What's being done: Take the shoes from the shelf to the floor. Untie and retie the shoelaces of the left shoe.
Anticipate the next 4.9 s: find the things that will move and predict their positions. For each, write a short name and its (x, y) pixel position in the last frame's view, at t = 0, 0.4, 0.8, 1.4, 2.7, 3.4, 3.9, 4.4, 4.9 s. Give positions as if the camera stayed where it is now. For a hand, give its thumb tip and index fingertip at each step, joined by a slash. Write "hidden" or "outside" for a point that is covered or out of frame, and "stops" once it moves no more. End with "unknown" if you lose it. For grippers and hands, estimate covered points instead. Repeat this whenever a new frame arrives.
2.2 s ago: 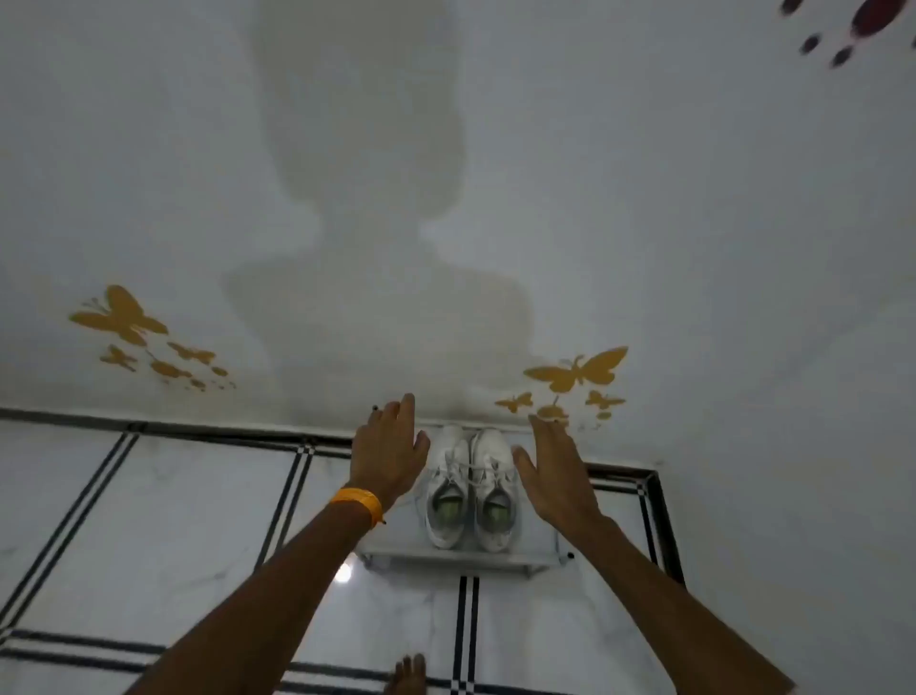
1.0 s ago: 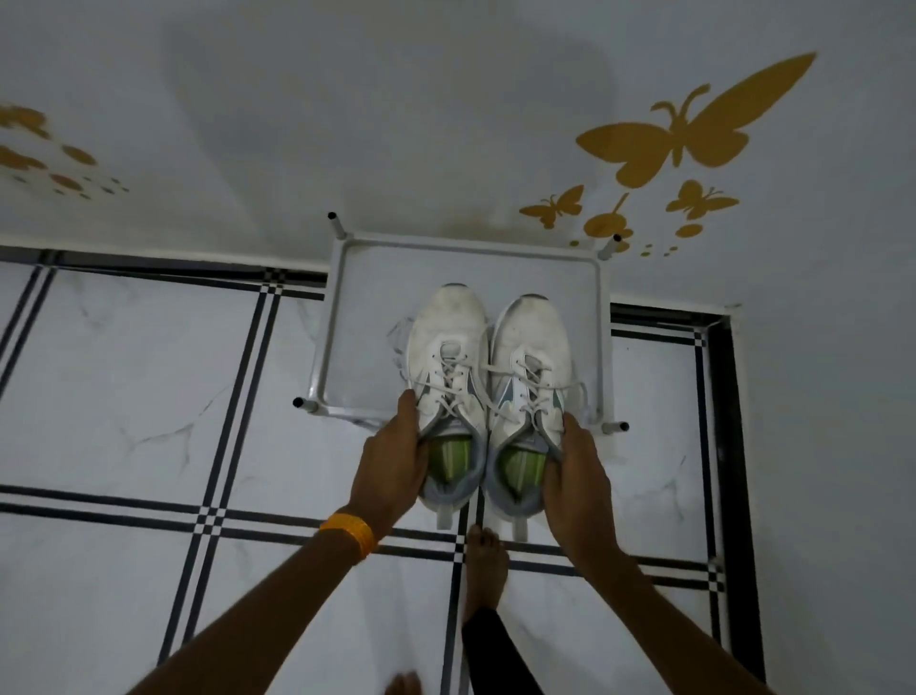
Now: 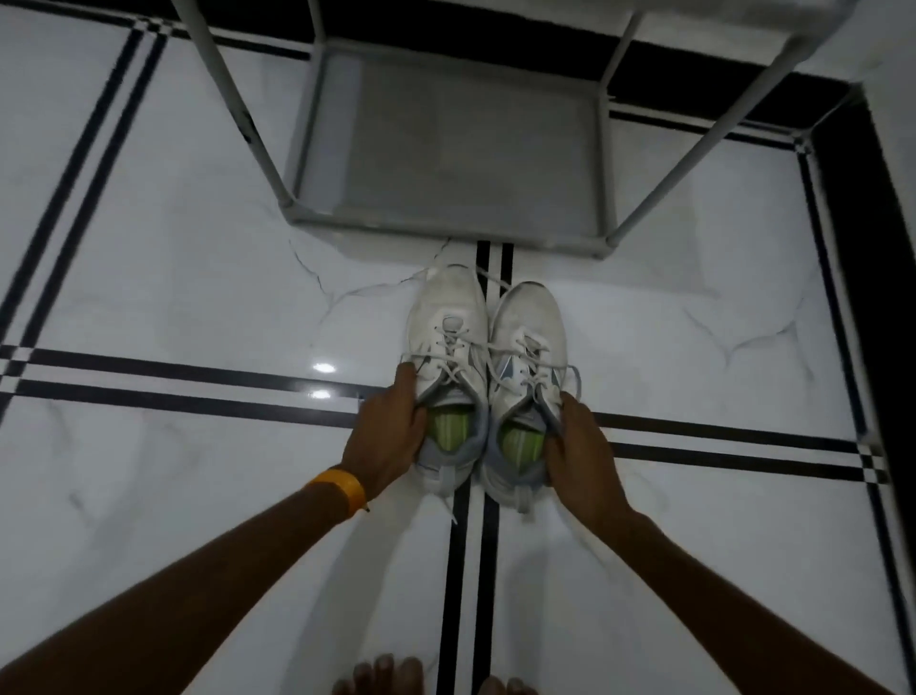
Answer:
white sneaker with laces: (449, 378) (450, 395) (447, 401) (452, 412) (459, 476) (460, 497) (461, 461) (461, 472) (457, 449)
left hand: (424, 400)/(419, 362) (431, 370)/(426, 372) (438, 376)/(424, 393) (464, 400)/(435, 399) (522, 325)/(512, 341) (478, 316)/(491, 271) (515, 330)/(501, 337) (493, 292)/(470, 314) (436, 309)/(431, 311)
right hand: (557, 436)/(555, 398) (475, 356)/(482, 368) (488, 362)/(483, 370) (461, 402)/(488, 400) (511, 309)/(491, 302) (539, 190)/(537, 209) (529, 263)/(526, 261) (485, 338)/(501, 308) (568, 285)/(563, 300)

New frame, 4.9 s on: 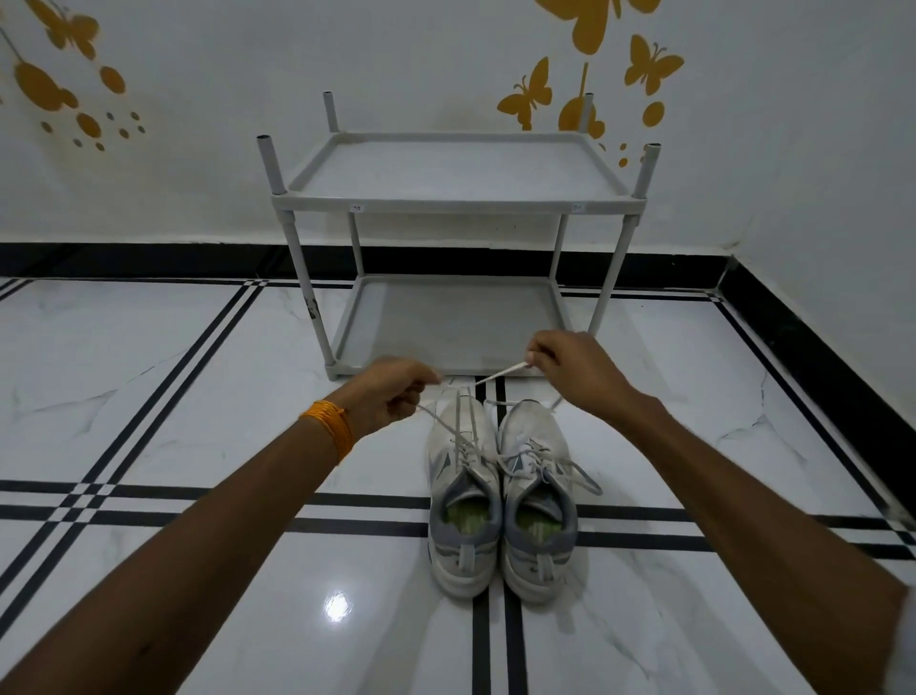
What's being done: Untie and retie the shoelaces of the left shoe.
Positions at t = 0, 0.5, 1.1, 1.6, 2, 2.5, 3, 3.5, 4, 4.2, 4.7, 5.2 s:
left hand: (437, 381)/(433, 381) (381, 452)/(377, 438) (445, 469)/(442, 471) (436, 459)/(426, 477) (452, 423)/(460, 422) (460, 420)/(461, 420) (465, 427)/(459, 424) (473, 441)/(456, 429) (476, 445)/(465, 443) (473, 438)/(466, 436) (462, 434)/(465, 440) (464, 432)/(472, 445)
right hand: (528, 353)/(528, 366) (596, 442)/(600, 438) (502, 471)/(503, 476) (485, 460)/(495, 475) (478, 424)/(464, 416) (464, 438)/(469, 431) (476, 434)/(470, 431) (475, 450)/(463, 438) (482, 455)/(480, 435) (481, 454)/(478, 440) (485, 445)/(479, 443) (473, 450)/(480, 441)

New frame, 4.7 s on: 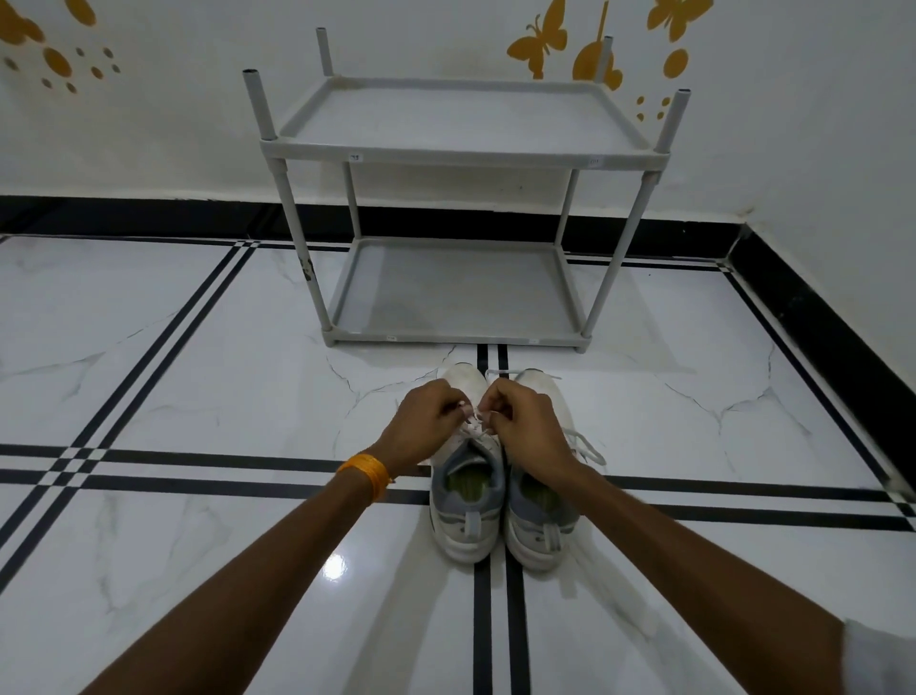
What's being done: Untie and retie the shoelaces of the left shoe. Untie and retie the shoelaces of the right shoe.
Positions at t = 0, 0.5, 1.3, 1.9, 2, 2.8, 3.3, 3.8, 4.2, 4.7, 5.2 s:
white sneaker with laces: (467, 463) (465, 464) (461, 457) (460, 454) (459, 457) (465, 455) (451, 460) (415, 482) (432, 467) stops
left hand: (466, 403)/(468, 409) (468, 400)/(476, 414) (401, 418)/(396, 434) (457, 426)/(442, 438) (437, 427)/(423, 439) (445, 460)/(447, 437) (412, 465)/(421, 444) (426, 403)/(434, 381) (527, 445)/(521, 438) (530, 460)/(504, 458) (505, 398)/(497, 413)
right hand: (490, 414)/(484, 412) (478, 418)/(485, 410) (544, 454)/(541, 442) (507, 443)/(502, 434) (513, 445)/(510, 443) (515, 460)/(506, 444) (506, 460)/(498, 446) (523, 417)/(520, 400) (580, 450)/(575, 461) (543, 459)/(581, 469) (565, 401)/(598, 428)

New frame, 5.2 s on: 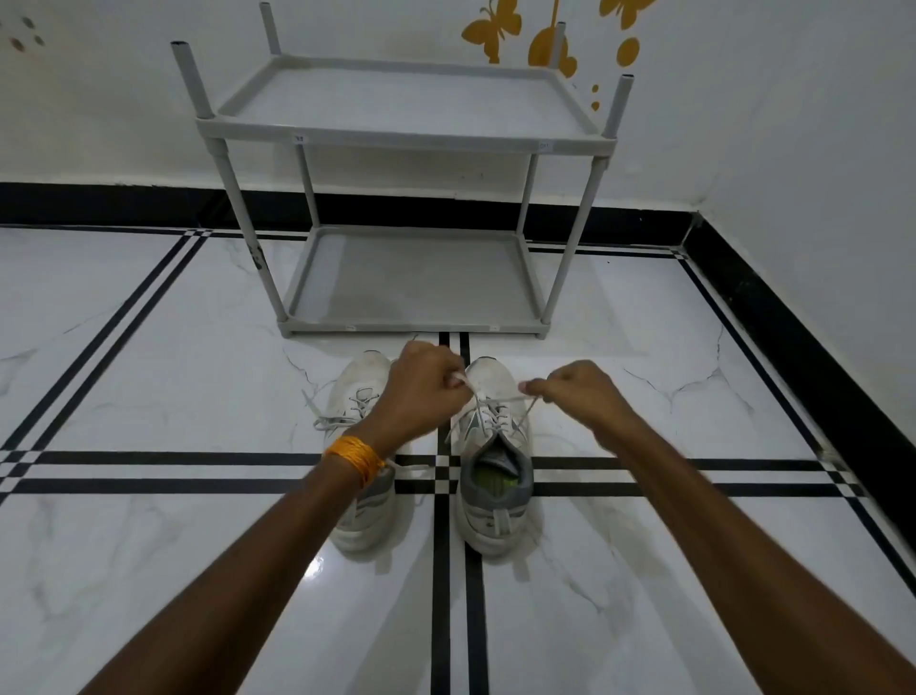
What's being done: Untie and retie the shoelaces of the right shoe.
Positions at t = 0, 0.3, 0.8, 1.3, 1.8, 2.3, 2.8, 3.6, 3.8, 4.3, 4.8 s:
left hand: (459, 383)/(450, 397) (553, 402)/(537, 405) (515, 340)/(508, 357) (506, 373)/(508, 343) (502, 356)/(487, 358) (467, 340)/(471, 345) (438, 409)/(447, 393) (463, 427)/(450, 436) (463, 426)/(446, 438) (464, 397)/(462, 417) (484, 392)/(493, 391)
right hand: (518, 384)/(551, 410) (488, 288)/(517, 321) (500, 368)/(505, 367) (508, 238)/(496, 270) (521, 343)/(524, 346) (542, 346)/(552, 356) (563, 433)/(558, 421) (541, 452)/(541, 453) (541, 448)/(537, 454) (484, 415)/(483, 407) (488, 404)/(490, 399)

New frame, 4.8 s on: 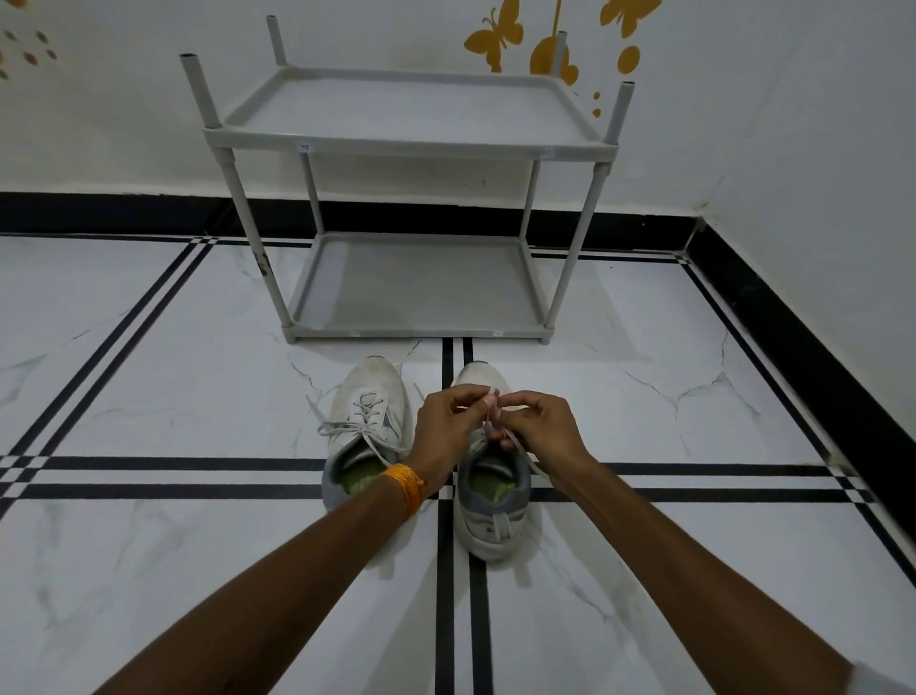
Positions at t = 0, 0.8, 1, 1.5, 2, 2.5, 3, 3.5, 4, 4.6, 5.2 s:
left hand: (487, 397)/(496, 396) (506, 412)/(484, 392) (506, 411)/(503, 406) (496, 415)/(497, 414) (490, 422)/(494, 431) (496, 410)/(493, 419) (447, 416)/(444, 431) (458, 428)/(454, 432) (431, 426)/(425, 416) (424, 428)/(429, 420) (450, 446)/(454, 437)
right hand: (492, 408)/(494, 403) (495, 435)/(494, 404) (499, 432)/(488, 405) (506, 420)/(504, 413) (506, 422)/(501, 423) (504, 407)/(516, 414) (548, 447)/(559, 456) (539, 442)/(553, 457) (557, 445)/(562, 457) (549, 445)/(562, 458) (505, 432)/(518, 433)

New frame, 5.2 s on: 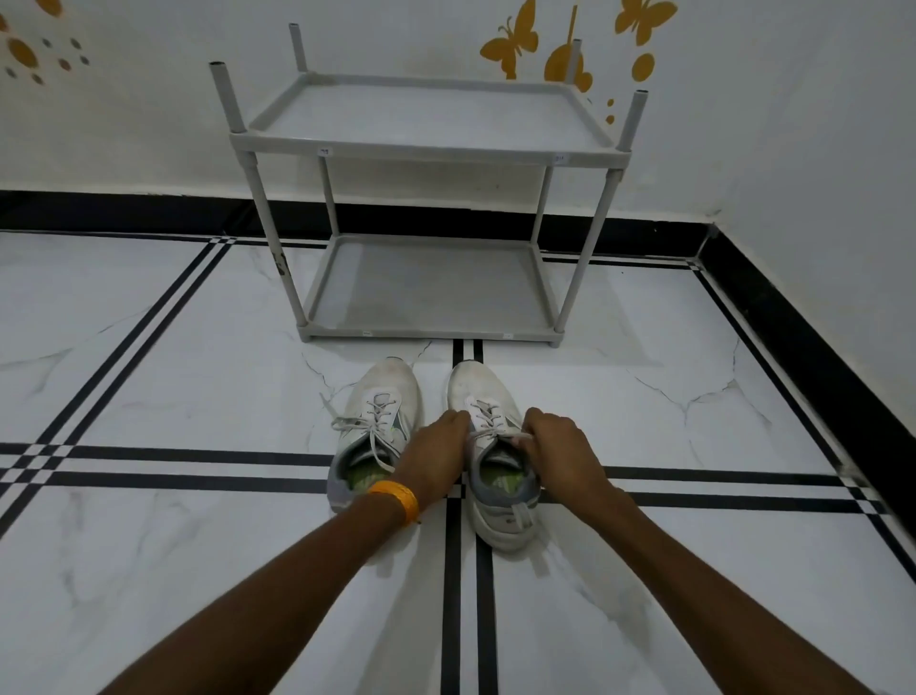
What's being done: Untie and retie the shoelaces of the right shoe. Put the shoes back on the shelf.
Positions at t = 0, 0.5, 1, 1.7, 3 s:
white sneaker with laces: (374, 443) (374, 443) (374, 443) (387, 443) outside
white sneaker with laces: (495, 454) (490, 453) (482, 460) (468, 445) outside
left hand: (459, 444)/(463, 436) (469, 410)/(452, 437) (448, 423)/(446, 429) (369, 446)/(360, 421) outside
right hand: (514, 432)/(526, 433) (513, 429)/(518, 440) (511, 441)/(516, 459) (494, 447)/(501, 452) outside

